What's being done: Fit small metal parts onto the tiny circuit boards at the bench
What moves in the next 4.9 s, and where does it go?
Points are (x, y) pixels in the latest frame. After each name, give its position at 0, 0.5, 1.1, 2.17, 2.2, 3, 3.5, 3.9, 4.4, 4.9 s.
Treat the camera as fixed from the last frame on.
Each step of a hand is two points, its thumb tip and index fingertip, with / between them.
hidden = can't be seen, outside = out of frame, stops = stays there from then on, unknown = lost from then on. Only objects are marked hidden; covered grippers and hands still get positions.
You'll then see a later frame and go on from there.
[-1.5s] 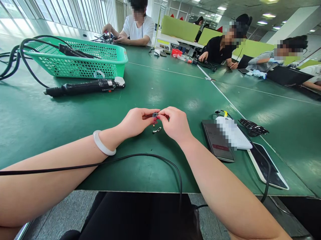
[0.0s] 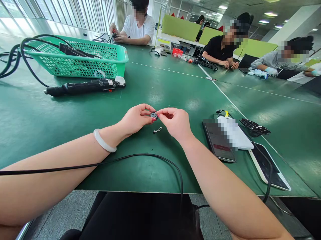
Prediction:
left hand: (157, 120)/(156, 113) (157, 119)/(155, 113) (151, 115)/(152, 111) (151, 114)/(148, 110) (151, 114)/(149, 110) (157, 120)/(151, 115) (157, 120)/(151, 113) (156, 119)/(153, 114) (159, 116)/(152, 113) (158, 121)/(152, 115)
right hand: (160, 115)/(156, 115) (162, 114)/(156, 113) (157, 130)/(155, 133) (155, 128)/(155, 127) (155, 130)/(155, 128) (161, 115)/(159, 119) (159, 115)/(157, 118) (160, 117)/(158, 116) (160, 124)/(160, 123) (161, 124)/(157, 127)

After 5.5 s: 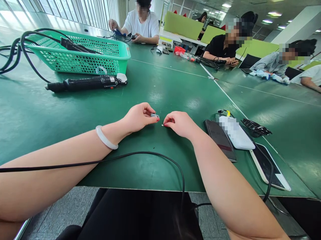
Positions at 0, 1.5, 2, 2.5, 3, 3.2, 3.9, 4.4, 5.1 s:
tiny circuit board: (154, 115) (156, 118) (155, 118) (155, 117) (157, 118) (157, 119) (156, 119) (161, 114) (143, 110)
small rectangular metal clip: (162, 125) (162, 115) hidden hidden hidden hidden hidden hidden hidden
left hand: (160, 120)/(154, 114) (160, 123)/(155, 116) (160, 124)/(155, 117) (160, 123)/(155, 116) (163, 124)/(156, 116) (162, 124)/(156, 116) (160, 126)/(156, 116) (158, 126)/(157, 107) (150, 115)/(152, 115)
right hand: (166, 124)/(165, 126) (169, 114)/(166, 119) (163, 117)/(159, 121) (163, 116)/(159, 120) (162, 120)/(159, 119) (162, 121)/(159, 120) (161, 121)/(158, 120) (166, 117)/(164, 116) (155, 119)/(154, 113)

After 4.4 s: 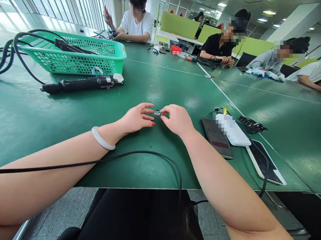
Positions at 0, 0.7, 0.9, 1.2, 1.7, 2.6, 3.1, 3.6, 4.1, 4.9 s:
tiny circuit board: (157, 113) (140, 110) (116, 107) (105, 110) (83, 117) (71, 109) (142, 111) (143, 106) (149, 112) (152, 114)
left hand: (155, 125)/(154, 107) (147, 114)/(149, 114) (118, 113)/(122, 112) (91, 115)/(98, 113) (89, 125)/(82, 120) (81, 113)/(85, 108) (150, 112)/(152, 112) (149, 106)/(152, 102) (148, 115)/(155, 107) (159, 120)/(159, 107)
right hand: (163, 116)/(161, 115) (152, 118)/(151, 113) (156, 117)/(155, 111) (156, 117)/(154, 108) (158, 115)/(155, 108) (158, 115)/(155, 112) (157, 117)/(154, 115) (148, 129)/(147, 123) (158, 114)/(152, 116) (155, 111)/(155, 114)

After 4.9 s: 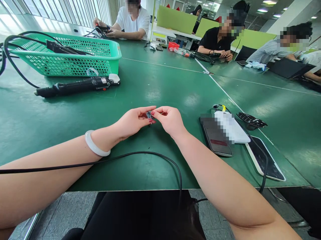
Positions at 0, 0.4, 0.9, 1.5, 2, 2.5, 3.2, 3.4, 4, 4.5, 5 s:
tiny circuit board: (149, 115) (148, 115) (149, 114) (149, 113) (150, 112) (143, 111) (150, 115) (150, 115) (145, 108) (144, 110) (145, 111)
left hand: (156, 121)/(156, 108) (155, 119)/(159, 109) (155, 120)/(158, 109) (154, 118)/(157, 105) (155, 117)/(159, 107) (149, 114)/(151, 110) (153, 117)/(152, 113) (154, 118)/(152, 113) (143, 108)/(146, 108) (142, 109)/(144, 108) (142, 112)/(145, 108)
right hand: (151, 112)/(151, 114) (149, 113)/(151, 116) (151, 112)/(152, 116) (153, 111)/(155, 115) (153, 111)/(154, 116) (161, 121)/(161, 121) (152, 115)/(152, 116) (150, 115)/(153, 116) (153, 114)/(155, 117) (150, 122)/(149, 126) (149, 120)/(149, 123)

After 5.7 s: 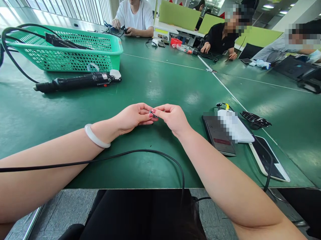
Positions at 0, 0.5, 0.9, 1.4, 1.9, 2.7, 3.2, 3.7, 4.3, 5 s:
tiny circuit board: (153, 114) (153, 114) (152, 112) (144, 104) (146, 106) (153, 110) (152, 108) (149, 107) (146, 108) (151, 113)
small rectangular metal clip: hidden hidden hidden hidden hidden (153, 121) (153, 121) (153, 121) (152, 122) (156, 113)
small metal piece: hidden hidden hidden (151, 121) (153, 117) (156, 109) hidden hidden hidden hidden
left hand: (156, 116)/(154, 113) (154, 112)/(153, 112) (154, 114)/(155, 110) (144, 106)/(146, 101) (145, 106)/(147, 102) (154, 110)/(153, 110) (151, 108)/(153, 106) (154, 108)/(152, 106) (153, 110)/(148, 107) (156, 117)/(150, 113)
right hand: (152, 110)/(152, 111) (153, 109)/(153, 111) (153, 110)/(153, 113) (152, 123)/(150, 120) (156, 121)/(153, 124) (156, 105)/(157, 109) (155, 107)/(153, 107) (153, 111)/(153, 110) (155, 121)/(156, 124) (160, 110)/(158, 114)

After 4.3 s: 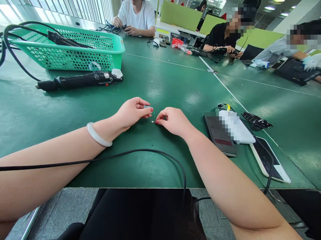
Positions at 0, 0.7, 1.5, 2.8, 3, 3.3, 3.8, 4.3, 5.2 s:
tiny circuit board: (147, 107) (153, 113) (152, 114) (154, 114) (154, 114) (156, 114) (155, 117) (153, 119) (152, 120)
small rectangular metal clip: (153, 122) (158, 112) hidden hidden hidden hidden hidden hidden hidden
left hand: (155, 110)/(150, 107) (158, 117)/(152, 113) (159, 119)/(153, 114) (161, 120)/(153, 113) (161, 120)/(154, 112) (159, 115)/(155, 113) (158, 119)/(155, 115) (155, 121)/(153, 117) (156, 118)/(152, 117)
right hand: (156, 121)/(157, 123) (162, 110)/(159, 114) (160, 112)/(158, 116) (158, 116)/(155, 113) (159, 116)/(155, 113) (159, 117)/(156, 114) (158, 119)/(155, 117) stops

